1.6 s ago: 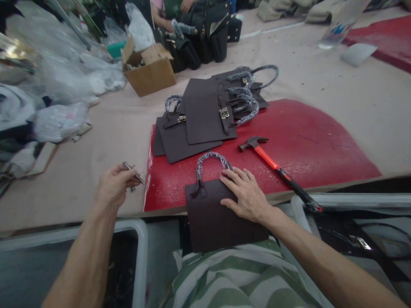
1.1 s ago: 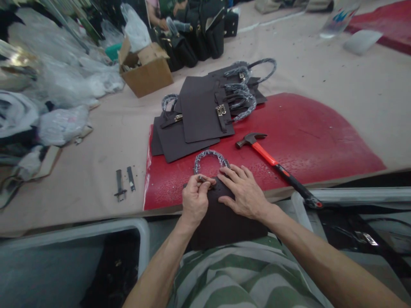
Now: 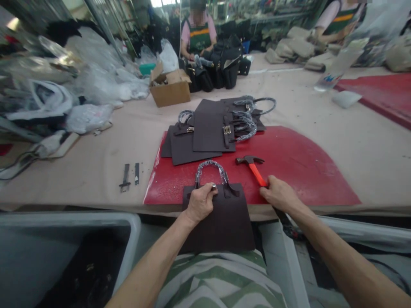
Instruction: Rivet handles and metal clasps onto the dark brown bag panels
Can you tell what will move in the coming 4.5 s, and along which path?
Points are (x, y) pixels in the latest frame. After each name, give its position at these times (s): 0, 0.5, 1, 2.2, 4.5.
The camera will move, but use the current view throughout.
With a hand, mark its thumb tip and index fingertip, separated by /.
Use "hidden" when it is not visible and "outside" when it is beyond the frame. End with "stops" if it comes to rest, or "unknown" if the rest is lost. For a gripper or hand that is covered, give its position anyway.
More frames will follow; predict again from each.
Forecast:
claw hammer with orange and black handle: (265, 186) (265, 199) (260, 206) (271, 173) (271, 173)
left hand: (214, 190)/(217, 190) (213, 191)/(218, 190) (213, 191)/(218, 191) (167, 173)/(168, 172) (175, 169)/(176, 164)
right hand: (261, 188)/(264, 188) (260, 195)/(267, 206) (254, 204)/(262, 213) (221, 195)/(228, 177) (239, 180)/(242, 173)

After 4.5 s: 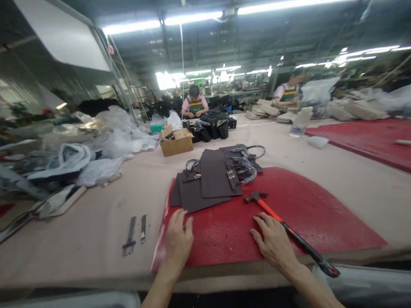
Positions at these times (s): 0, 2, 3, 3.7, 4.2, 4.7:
dark brown bag panel with handle and clasp: (220, 175) (241, 259) (247, 273) (246, 278) (243, 267) (244, 267)
left hand: (187, 219)/(187, 213) (212, 213)/(207, 213) (227, 264)/(215, 233) (229, 273)/(217, 238) (225, 270)/(217, 240) (198, 248)/(197, 238)
right hand: (253, 227)/(253, 218) (259, 229)/(257, 216) (248, 257)/(243, 241) (229, 263)/(226, 236) (228, 261)/(225, 238) (229, 259)/(225, 237)

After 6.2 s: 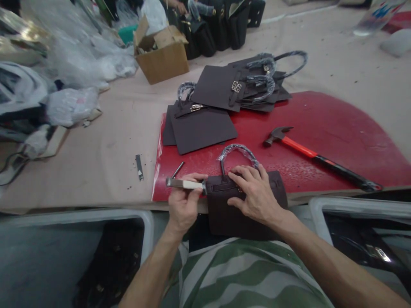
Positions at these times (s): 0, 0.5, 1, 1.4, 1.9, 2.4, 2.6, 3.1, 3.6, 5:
claw hammer with orange and black handle: (316, 157) (316, 157) (316, 157) (316, 157) (316, 157) (316, 157) (316, 157) (320, 157) (322, 182) hidden
large pronged metal punch: (186, 185) (197, 188) (202, 191) (200, 193) (207, 187) (211, 188) (213, 188) (219, 187) (220, 184) hidden
dark brown bag panel with handle and clasp: (246, 207) (247, 206) (249, 206) (248, 206) (248, 206) (250, 209) (251, 210) (255, 219) (252, 221) hidden
left hand: (199, 185)/(196, 181) (208, 190)/(206, 186) (211, 191)/(210, 188) (210, 192)/(209, 188) (214, 189)/(217, 186) (216, 189)/(220, 186) (217, 189)/(220, 185) (218, 190)/(224, 184) (218, 190)/(224, 185) unknown
right hand: (229, 197)/(228, 175) (229, 198)/(228, 175) (229, 197)/(228, 175) (230, 196)/(228, 175) (230, 196)/(228, 175) (230, 196)/(229, 175) (230, 196)/(229, 176) (308, 153)/(310, 143) (303, 170)/(310, 175) unknown

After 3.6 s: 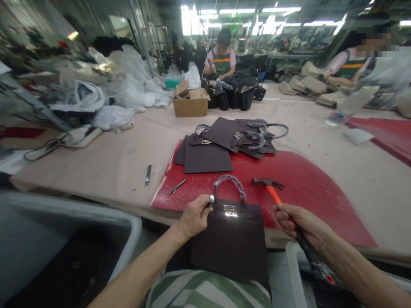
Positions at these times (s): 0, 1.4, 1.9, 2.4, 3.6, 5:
claw hammer with orange and black handle: (288, 219) hidden hidden (294, 205) stops
large pronged metal punch: (211, 200) hidden hidden (211, 188) (212, 201) (231, 203)
dark brown bag panel with handle and clasp: (230, 240) hidden hidden (229, 235) (230, 231) (227, 231)

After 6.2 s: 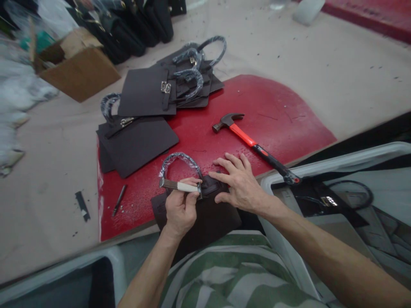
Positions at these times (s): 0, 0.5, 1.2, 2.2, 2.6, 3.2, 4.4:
large pronged metal punch: (181, 187) (175, 177) (188, 170) (187, 177) (175, 168) (177, 167) (191, 187)
left hand: (194, 189)/(197, 185) (192, 181)/(195, 178) (197, 178)/(202, 173) (198, 183)/(202, 179) (189, 170)/(191, 168) (193, 169)/(191, 171) (204, 187)/(206, 185)

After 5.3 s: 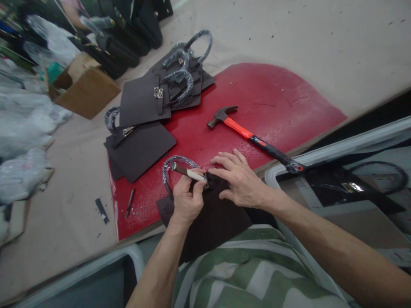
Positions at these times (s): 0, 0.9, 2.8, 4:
claw hammer with orange and black handle: (252, 137) (252, 137) hidden (248, 146)
large pronged metal punch: (191, 174) (193, 175) (206, 168) (88, 205)
left hand: (202, 179)/(205, 176) (202, 178)/(204, 175) (207, 179)/(209, 179) (101, 202)/(111, 205)
right hand: (219, 191)/(210, 171) (223, 196)/(226, 201) (328, 204)/(347, 210) (209, 183)/(202, 173)

